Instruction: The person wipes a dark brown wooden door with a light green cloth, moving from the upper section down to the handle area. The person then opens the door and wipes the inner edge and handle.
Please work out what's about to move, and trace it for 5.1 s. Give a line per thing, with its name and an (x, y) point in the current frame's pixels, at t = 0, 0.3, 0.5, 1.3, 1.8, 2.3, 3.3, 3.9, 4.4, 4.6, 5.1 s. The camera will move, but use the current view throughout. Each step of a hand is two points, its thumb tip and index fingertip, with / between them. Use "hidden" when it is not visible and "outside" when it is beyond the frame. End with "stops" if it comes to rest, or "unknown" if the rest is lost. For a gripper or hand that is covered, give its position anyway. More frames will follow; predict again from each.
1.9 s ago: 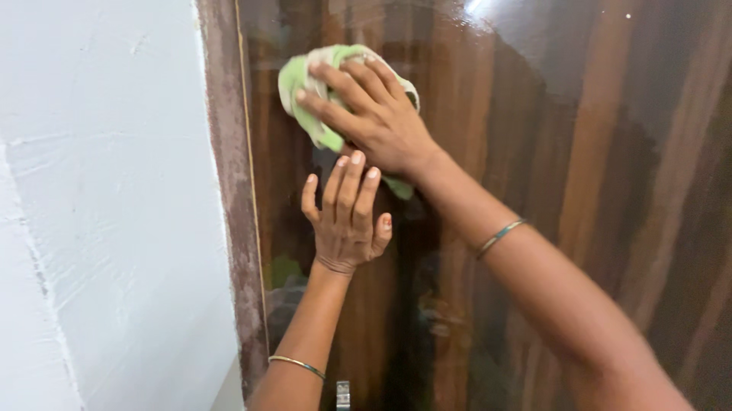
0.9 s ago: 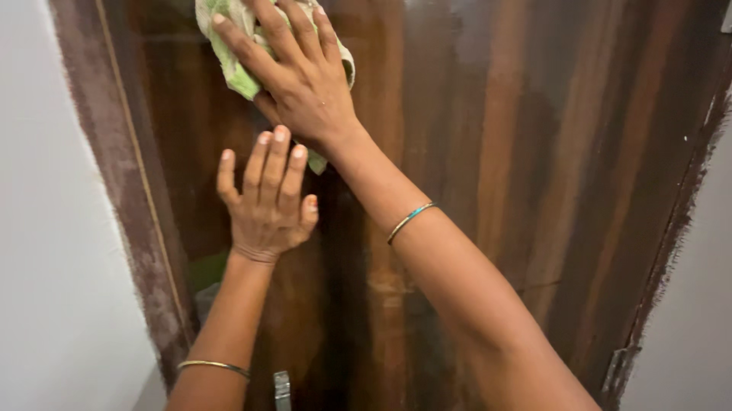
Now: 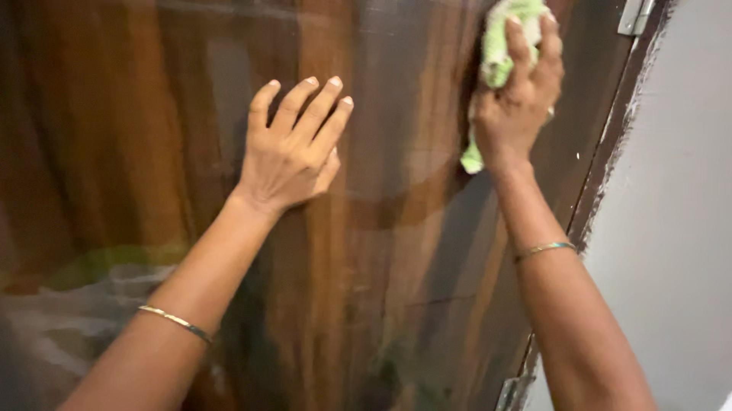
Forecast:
light green and white cloth: (512, 66) (540, 68) (499, 54) (558, 57) (474, 174) (390, 286) outside outside outside outside outside
left hand: (330, 141)/(342, 99) (333, 139)/(348, 98) (332, 138)/(345, 99) (325, 137)/(340, 105) (326, 139)/(341, 102) (308, 183)/(328, 138) outside outside outside outside outside
right hand: (490, 69)/(514, 23) (516, 77)/(548, 31) (464, 32)/outside (546, 59)/(568, 20) (442, 194)/(464, 158) (387, 308)/(370, 301) outside outside outside outside outside

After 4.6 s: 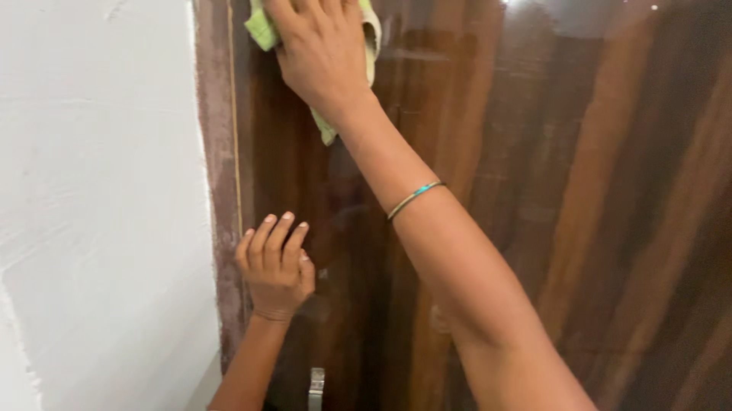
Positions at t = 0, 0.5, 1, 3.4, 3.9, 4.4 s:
light green and white cloth: (316, 29) (556, 47) outside hidden hidden outside
left hand: (298, 248)/(302, 223) (301, 238)/(302, 214) (470, 133)/(484, 91) (495, 90)/(463, 16) (491, 72)/(490, 19) (630, 72)/(628, 33)
right hand: (293, 32)/(281, 3) (548, 18)/outside outside unknown

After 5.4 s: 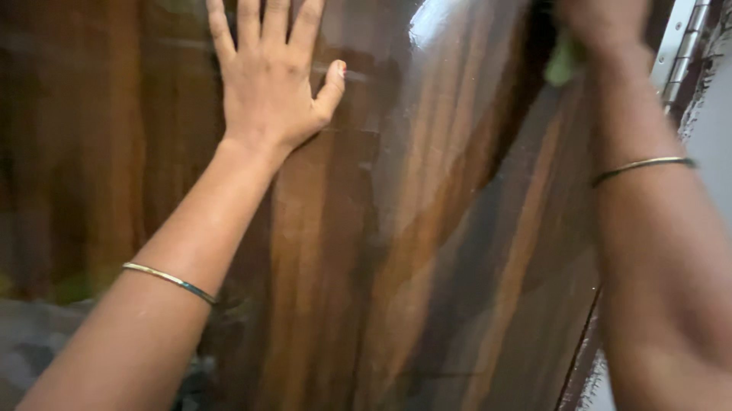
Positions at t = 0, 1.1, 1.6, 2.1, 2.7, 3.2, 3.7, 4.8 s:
light green and white cloth: (563, 55) hidden hidden hidden outside outside outside outside
left hand: (334, 68)/outside outside outside outside outside outside outside outside

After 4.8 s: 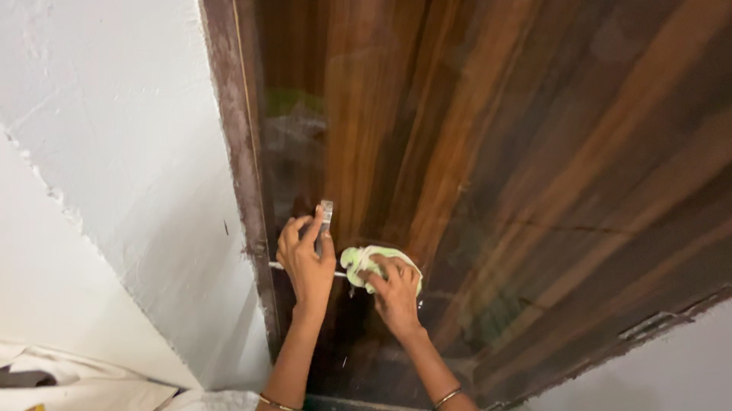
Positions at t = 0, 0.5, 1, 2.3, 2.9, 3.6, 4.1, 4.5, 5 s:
light green and white cloth: (377, 266) (308, 177) (314, 255) (398, 271) (456, 202) (617, 232) (654, 157) (629, 177) (681, 255)
left hand: (327, 234)/(320, 211) (262, 243)/(255, 223) (250, 256)/(249, 242) (369, 277)/(364, 254) (414, 278)/(397, 248) (532, 266)/(515, 228) (540, 279)/(502, 227) (532, 274)/(489, 228) (586, 268)/(538, 223)
right hand: (379, 289)/(361, 272) (314, 209)/(301, 177) (291, 272)/(285, 266) (405, 270)/(398, 252) (420, 213)/(447, 174) (575, 224)/(621, 201) (583, 172)/(639, 125) (579, 189)/(608, 152) (632, 240)/(686, 224)

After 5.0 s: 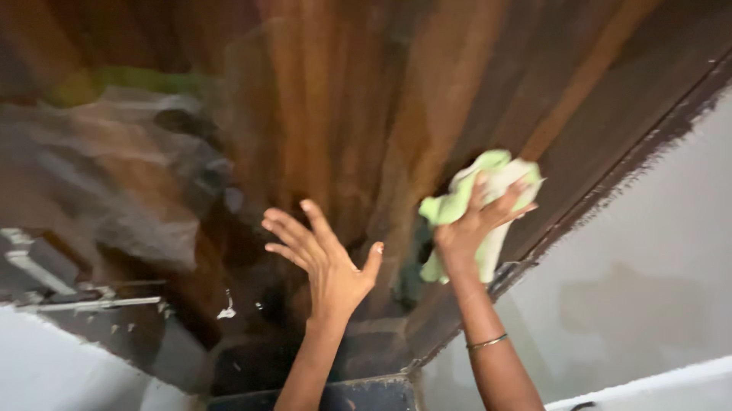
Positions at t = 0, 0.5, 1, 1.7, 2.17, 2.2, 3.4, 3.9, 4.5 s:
light green and white cloth: (483, 208) (561, 137) (646, 57) (587, 171) (498, 239) (491, 240) (415, 257) (271, 257) (342, 263)
left hand: (382, 241)/(304, 202) (404, 231)/(351, 179) (403, 230)/(352, 179) (404, 231)/(352, 181) (405, 229)/(355, 179) (406, 228)/(355, 180) (354, 290)/(334, 239) (226, 264)/(207, 220) (254, 268)/(213, 219)
right hand: (442, 196)/(480, 173) (504, 135)/(561, 100) (587, 54)/outside (554, 150)/(622, 130) (478, 221)/(528, 220) (470, 222)/(522, 222) (386, 263)/(434, 241) (225, 283)/(245, 240) (315, 275)/(359, 243)

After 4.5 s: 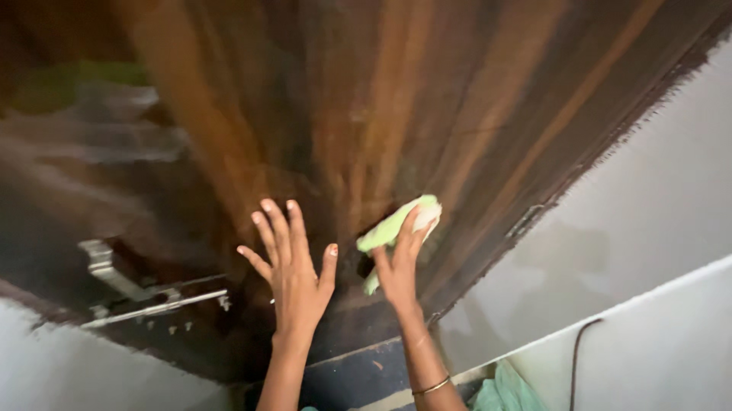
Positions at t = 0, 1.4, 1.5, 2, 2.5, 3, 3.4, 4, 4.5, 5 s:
light green and white cloth: (400, 228) (563, 169) (562, 170) (510, 220) (498, 223) (501, 215) (462, 249) (454, 266) (462, 223) (448, 181)
left hand: (335, 244)/(288, 203) (446, 220)/(417, 189) (445, 218)/(419, 190) (444, 218)/(416, 190) (444, 218)/(415, 186) (445, 218)/(416, 188) (479, 259)/(448, 219) (443, 270)/(441, 253) (460, 234)/(442, 193) (333, 257)/(322, 234)
right hand: (375, 244)/(415, 207) (527, 184)/(582, 139) (522, 181)/(582, 141) (485, 236)/(532, 206) (478, 237)/(515, 204) (483, 230)/(510, 195) (468, 254)/(471, 230) (470, 257)/(469, 246) (462, 242)/(477, 214) (439, 165)/(479, 162)

